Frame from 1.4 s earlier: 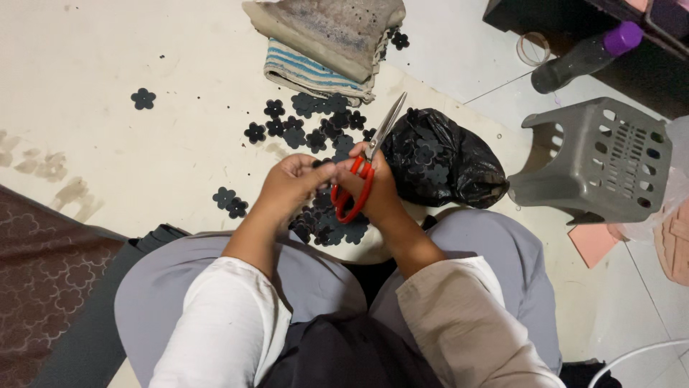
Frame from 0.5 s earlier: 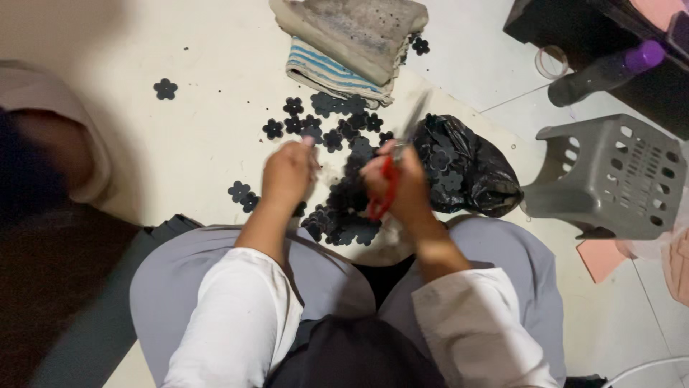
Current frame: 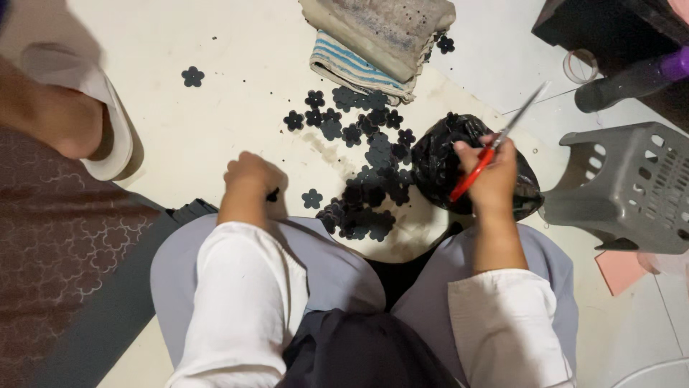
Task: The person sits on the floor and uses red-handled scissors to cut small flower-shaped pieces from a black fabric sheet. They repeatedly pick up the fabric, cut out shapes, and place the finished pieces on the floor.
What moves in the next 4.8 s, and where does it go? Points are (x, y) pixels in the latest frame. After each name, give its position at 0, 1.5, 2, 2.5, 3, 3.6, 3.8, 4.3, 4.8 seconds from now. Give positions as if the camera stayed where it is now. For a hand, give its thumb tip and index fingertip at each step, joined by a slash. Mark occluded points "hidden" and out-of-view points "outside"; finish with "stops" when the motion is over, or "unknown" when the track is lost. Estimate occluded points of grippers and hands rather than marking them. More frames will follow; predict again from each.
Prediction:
red-handled scissors: (492, 149) (404, 160) (473, 150) (411, 157) (421, 156) (451, 151) (493, 150) (457, 120) (519, 134)
black fabric flower: hidden hidden hidden (368, 161) (376, 162) (401, 155) hidden hidden hidden
left hand: (270, 173)/(250, 160) (357, 164)/(357, 166) (352, 160)/(357, 140) (365, 166)/(366, 160) (364, 168)/(370, 159) (358, 165)/(358, 155) (341, 158)/(357, 143) (343, 156)/(337, 150) (333, 160)/(336, 146)
right hand: (458, 145)/(482, 140) (375, 168)/(389, 153) (460, 146)/(469, 138) (383, 166)/(398, 155) (389, 161)/(404, 149) (427, 151)/(440, 142) (461, 157)/(489, 152) (440, 127)/(468, 115) (488, 142)/(512, 132)

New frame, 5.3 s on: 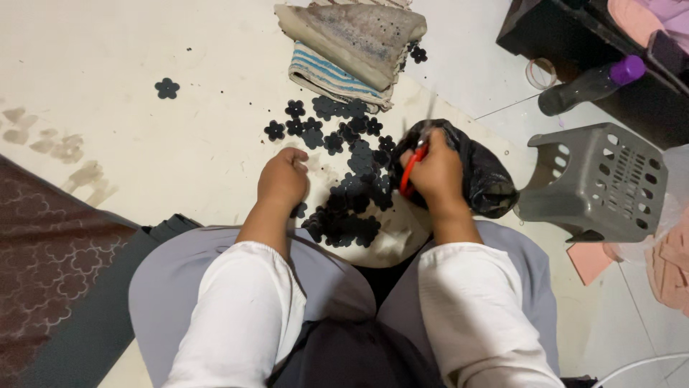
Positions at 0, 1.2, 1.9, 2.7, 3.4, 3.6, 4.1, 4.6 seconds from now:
red-handled scissors: (421, 145) (391, 161) (418, 160) (397, 161) (383, 167) stops
black fabric flower: hidden (347, 166) (375, 167) hidden hidden hidden hidden hidden
black fabric flower: hidden hidden hidden (330, 175) (340, 178) (346, 176) (339, 177) (340, 177)
left hand: (300, 165)/(305, 159) (347, 180)/(343, 168) (320, 163)/(309, 177) (330, 178)/(323, 173) (335, 160)/(338, 173) (341, 163)/(342, 175) (334, 160)/(339, 171) (336, 178)/(340, 178)
right hand: (401, 152)/(422, 139) (361, 168)/(373, 157) (396, 159)/(408, 150) (370, 172)/(382, 154) (354, 178)/(369, 161) stops

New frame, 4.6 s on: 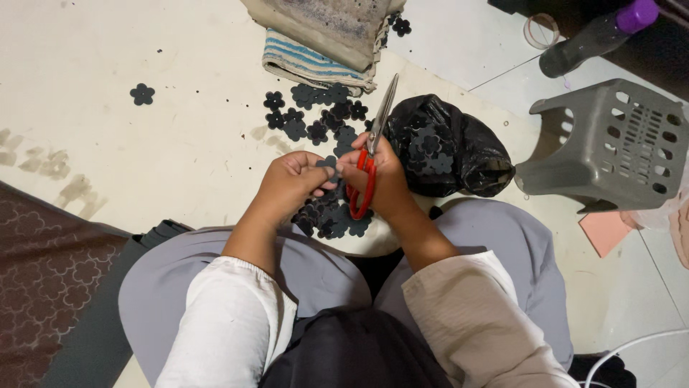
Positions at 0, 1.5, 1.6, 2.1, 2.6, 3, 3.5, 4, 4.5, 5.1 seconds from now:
red-handled scissors: (369, 151) (356, 167) (343, 169) (397, 134) (383, 147) (375, 148) (379, 147) (483, 118) (487, 131) (550, 126)
left hand: (324, 169)/(329, 168) (330, 179)/(332, 174) (329, 183)/(330, 180) (320, 165)/(320, 157) (326, 164)/(322, 144) (316, 141)/(327, 157) (312, 147)/(320, 149) (341, 155)/(336, 153) (382, 149)/(386, 139) (346, 122)/(353, 110)
right hand: (342, 167)/(354, 145) (340, 170)/(350, 147) (341, 172)/(348, 153) (367, 143)/(384, 131) (345, 158)/(364, 143) (346, 163)/(357, 145) (355, 159)/(366, 142) (455, 130)/(488, 115) (483, 136)/(492, 130) (536, 117)/(575, 101)

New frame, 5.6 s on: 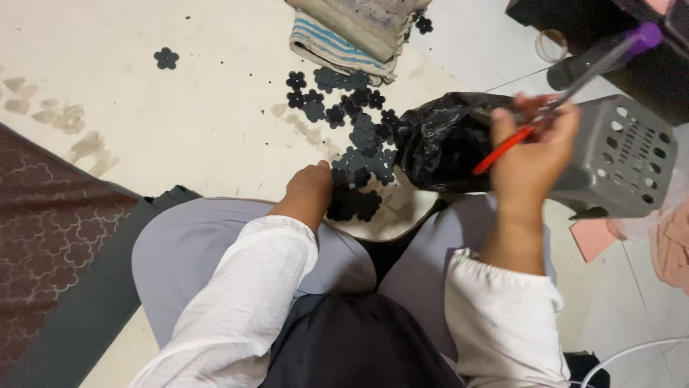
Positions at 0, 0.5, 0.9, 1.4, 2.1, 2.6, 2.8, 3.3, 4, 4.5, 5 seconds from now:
red-handled scissors: (536, 123) (384, 180) (364, 186) (385, 141) (387, 140) (381, 132) (383, 132) (389, 128) (400, 128) (391, 133) (390, 139)
black plastic bag: (458, 142) (477, 137) stops
pile of black fabric flowers: (357, 183) (349, 187) (356, 173) (368, 159) (374, 147) stops
left hand: (322, 181)/(322, 173) (329, 184)/(301, 145) (335, 201)/(312, 135) (335, 218)/(323, 195) (327, 180)/(320, 176) (313, 158)/(313, 152) (331, 154)/(329, 145) (354, 149)/(356, 142) (349, 131)/(348, 142) (346, 150)/(347, 154) (340, 139)/(340, 147)
right hand: (498, 111)/(541, 95) (361, 197)/(383, 180) (363, 208)/(374, 182) (368, 160)/(387, 137) (372, 154)/(381, 131) (361, 148)/(368, 130) (362, 142)/(370, 129) (364, 136)/(374, 121) (368, 146)/(383, 123) (363, 148)/(377, 132) (355, 150)/(373, 134)

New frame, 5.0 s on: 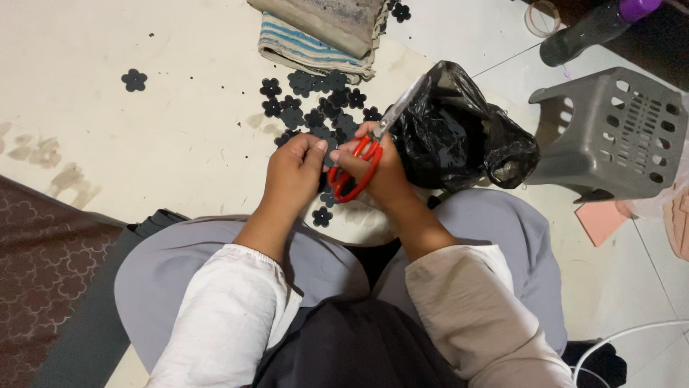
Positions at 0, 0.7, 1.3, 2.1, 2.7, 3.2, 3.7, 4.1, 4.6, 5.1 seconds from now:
red-handled scissors: (375, 138) (369, 136) (362, 139) (419, 125) (415, 138) (375, 137) (371, 133) (374, 134) stops
black fabric flower: (328, 153) (325, 155) (327, 149) (369, 137) hidden hidden hidden hidden hidden hidden
left hand: (322, 144)/(325, 151) (322, 133)/(324, 153) (319, 150)/(317, 140) (313, 140)/(311, 150) (325, 171)/(314, 162) (329, 140)/(324, 144) (320, 145)/(320, 141) (335, 142)/(334, 139) (328, 128)/(335, 142) (320, 128)/(326, 147)
right hand: (339, 154)/(357, 135) (338, 158)/(353, 136) (340, 159)/(350, 131) (399, 128)/(409, 118) (388, 139)/(411, 117) (336, 153)/(362, 130) (340, 146)/(358, 122) (344, 143)/(358, 125) (350, 141)/(365, 126) (348, 148)/(363, 132)

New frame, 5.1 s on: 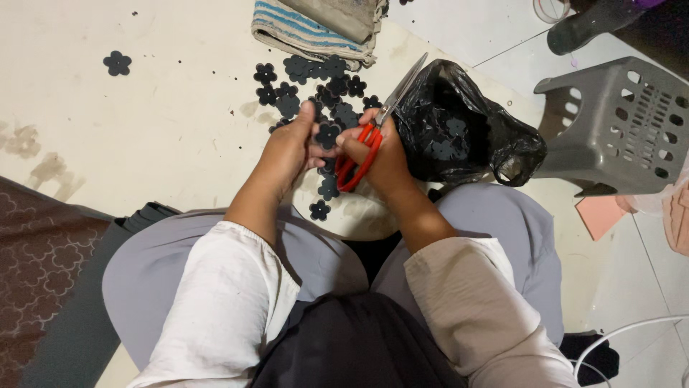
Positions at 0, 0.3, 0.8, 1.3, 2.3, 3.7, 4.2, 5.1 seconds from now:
red-handled scissors: (377, 124) (385, 121) (393, 120) (390, 115) (384, 116) (386, 118) (382, 119) (485, 111)
black fabric flower: (327, 135) (337, 129) (343, 127) (338, 127) (334, 127) (338, 126) (336, 127) hidden
left hand: (317, 117)/(324, 137) (327, 141)/(334, 133) (324, 134)/(325, 132) (327, 122)/(334, 126) (335, 135)/(329, 125) (332, 136)/(331, 124) (338, 133)/(335, 123) (327, 148)/(324, 139)
right hand: (346, 139)/(362, 121) (357, 132)/(373, 116) (363, 124)/(376, 115) (355, 127)/(372, 110) (349, 130)/(368, 114) (351, 129)/(369, 114) (350, 131)/(369, 114) (449, 120)/(486, 108)

